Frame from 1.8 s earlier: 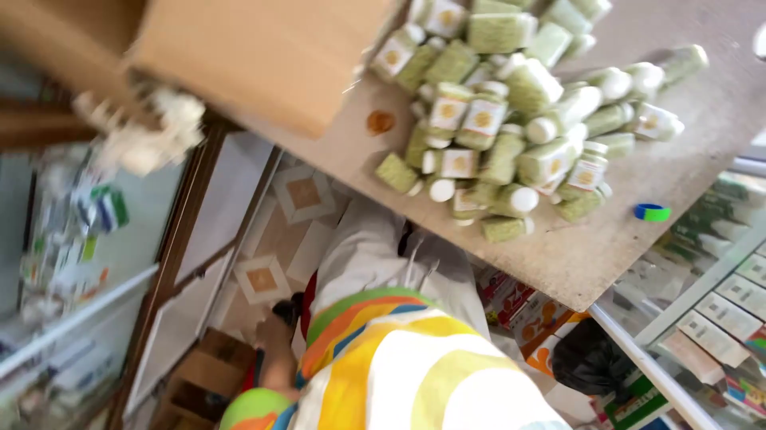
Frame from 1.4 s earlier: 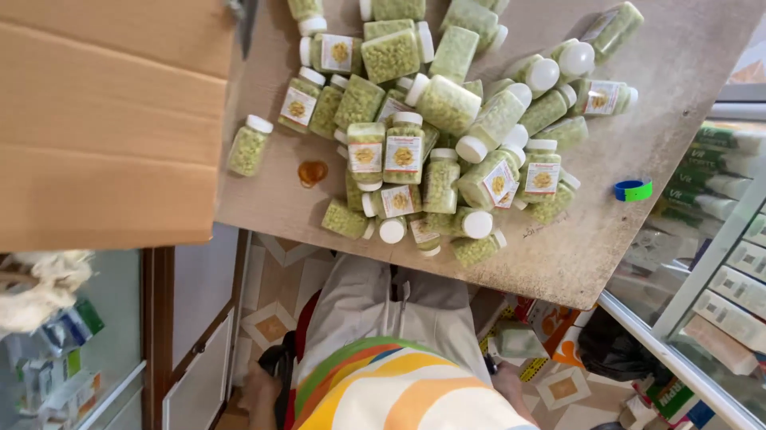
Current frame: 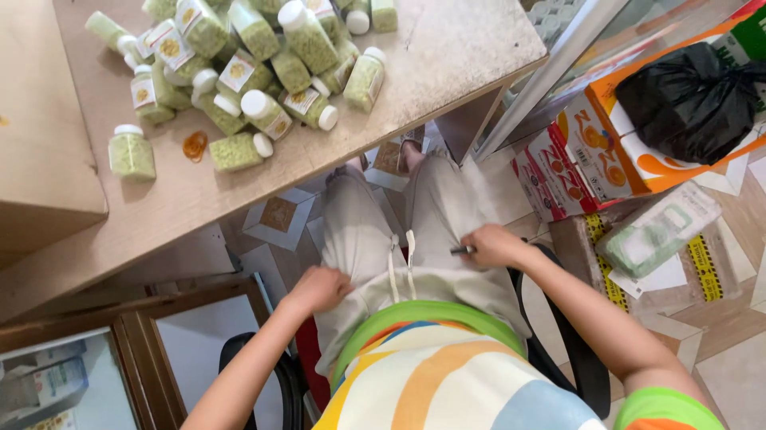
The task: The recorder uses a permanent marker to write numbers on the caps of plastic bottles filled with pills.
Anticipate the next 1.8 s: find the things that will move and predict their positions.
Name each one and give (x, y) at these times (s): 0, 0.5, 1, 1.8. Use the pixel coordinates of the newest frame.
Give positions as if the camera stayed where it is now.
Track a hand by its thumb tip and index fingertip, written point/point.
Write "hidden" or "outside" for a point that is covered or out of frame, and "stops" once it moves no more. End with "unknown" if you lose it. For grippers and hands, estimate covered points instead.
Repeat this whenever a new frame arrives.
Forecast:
black and white permanent marker: (462, 250) (482, 217) (479, 126) outside
left hand: (348, 292)/(341, 292) (340, 214)/(330, 210) (407, 74)/(414, 56) (391, 65)/(398, 46)
right hand: (464, 258)/(470, 254) (487, 217)/(483, 214) outside outside

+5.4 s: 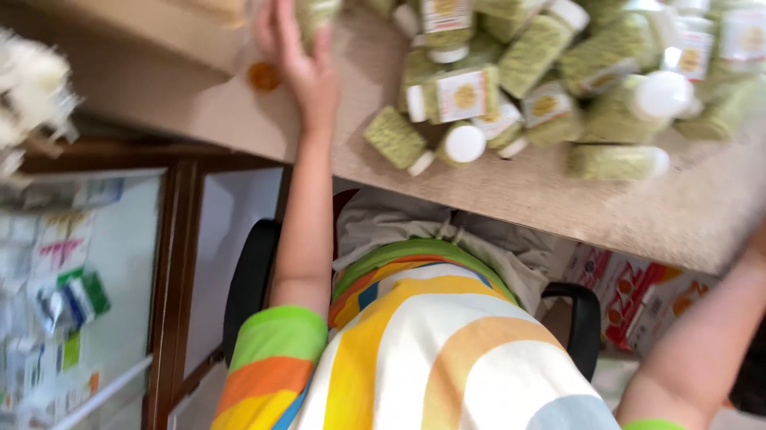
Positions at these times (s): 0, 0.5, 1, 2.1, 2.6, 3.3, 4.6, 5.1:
black and white permanent marker: hidden (721, 215) hidden (641, 122) (739, 128) outside outside hidden
white-capped pill bottle: (314, 17) (317, 19) (322, 35) outside outside stops
pile of white-capped pill bottles: (563, 78) (563, 78) (539, 75) (494, 24) outside stops
left hand: (321, 23)/outside (333, 51)/(282, 13) (480, 195)/(468, 146) (425, 67)/outside (497, 105)/(519, 70) (729, 124)/(758, 114) (752, 100)/outside (607, 343)/(623, 337)

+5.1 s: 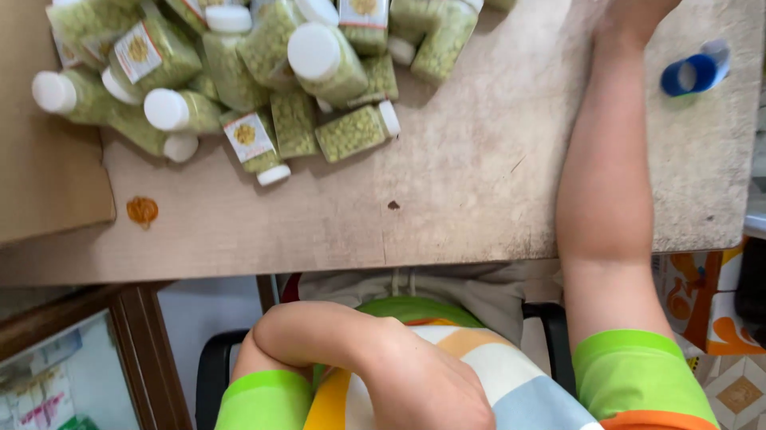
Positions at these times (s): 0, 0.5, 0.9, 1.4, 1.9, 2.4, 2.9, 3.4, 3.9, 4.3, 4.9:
left hand: outside (459, 419)/(500, 420) (496, 291)/(514, 283) (567, 224)/(560, 217) (559, 93)/(567, 113) (527, 105)/(542, 111) (513, 87)/(527, 90) (524, 67)/(536, 71) (525, 78)/(538, 82) (527, 91)/(541, 94) (521, 112)/(542, 112)

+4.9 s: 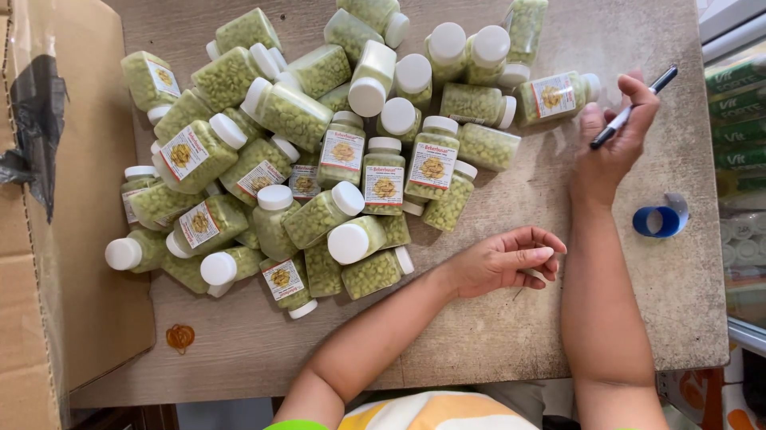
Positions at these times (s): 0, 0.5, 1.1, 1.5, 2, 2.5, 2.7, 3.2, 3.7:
black and white permanent marker: (632, 109) (603, 122) (609, 136) (549, 142) (524, 149) (570, 182) (591, 197) (534, 198) (539, 210)
black marker cap: (662, 80) (623, 88) (622, 104) (561, 110) hidden hidden hidden hidden hidden
white-capped pill bottle: (557, 97) (540, 120) (530, 157) (513, 153) (474, 214) (474, 214) (474, 214) (482, 207) (484, 229)
left hand: (540, 253)/(558, 251) (530, 266)/(549, 266) (527, 274)/(545, 271) (521, 284)/(532, 282) (481, 241)/(477, 250) (455, 213)/(457, 211) (453, 217)/(452, 199) (464, 232)/(443, 195) (479, 241)/(460, 217)
right hand: (596, 113)/(622, 91) (542, 139)/(589, 102) (575, 139)/(606, 114) (501, 165)/(528, 125) (505, 137)/(511, 130) (540, 156)/(533, 161) (568, 174)/(548, 177) (488, 205)/(518, 166) (507, 204)/(514, 178)

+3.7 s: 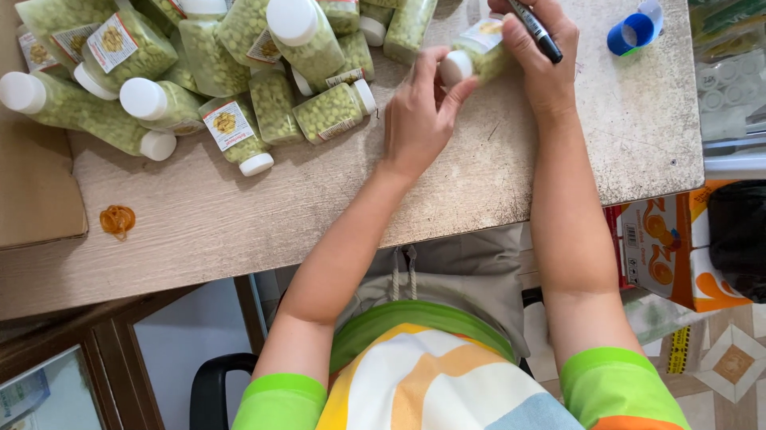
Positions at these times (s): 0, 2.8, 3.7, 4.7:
black and white permanent marker: (535, 30) (544, 25) outside (517, 58)
white-capped pill bottle: (479, 50) (469, 101) stops
white-capped pill bottle: hidden (426, 98) (423, 120) (423, 120)
white-capped pill bottle: hidden hidden outside (421, 72)
left hand: (472, 79)/(449, 54) (419, 124)/(441, 70) (438, 26)/outside (380, 44)/(431, 21)
right hand: (501, 24)/outside (520, 22)/(528, 12) outside (506, 44)/(473, 32)

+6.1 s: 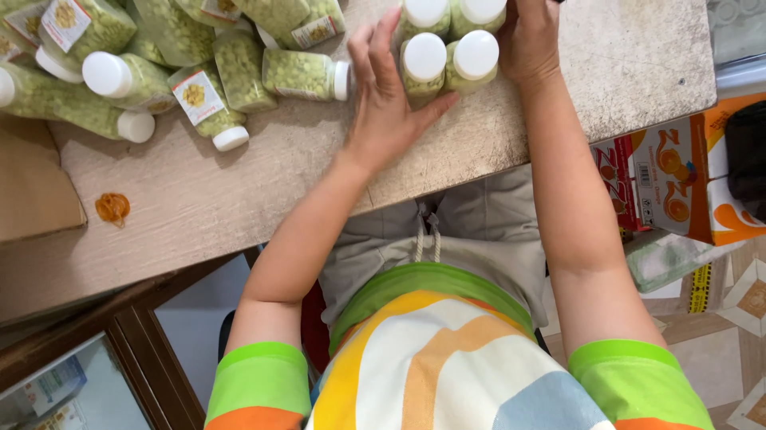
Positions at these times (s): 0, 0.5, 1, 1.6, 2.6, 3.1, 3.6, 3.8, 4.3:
black and white permanent marker: hidden outside outside outside (563, 163) (528, 254) outside (642, 132) (536, 102)
black marker cap: hidden hidden outside outside (489, 159) (454, 232) (395, 177) (399, 132) hidden
white-capped pill bottle: (473, 62) (502, 55) (498, 67) (487, 82) (457, 55) (457, 55) (457, 55) (457, 55) (418, 102)
white-capped pill bottle: (423, 66) (447, 53) (443, 72) (437, 85) (392, 30) stops
white-capped pill bottle: (424, 14) outside (436, 21) (419, 42) outside stops
white-capped pill bottle: hidden (495, 5) (486, 26) (475, 40) (465, 26) stops
left hand: (450, 96)/(389, 19) (443, 87)/(415, 13) (474, 110)/outside (468, 114)/(396, 16) (488, 173)/(490, 118) (457, 258)/(436, 234) (397, 194)/(390, 182) (397, 151)/(402, 128) (455, 137)/(433, 75)

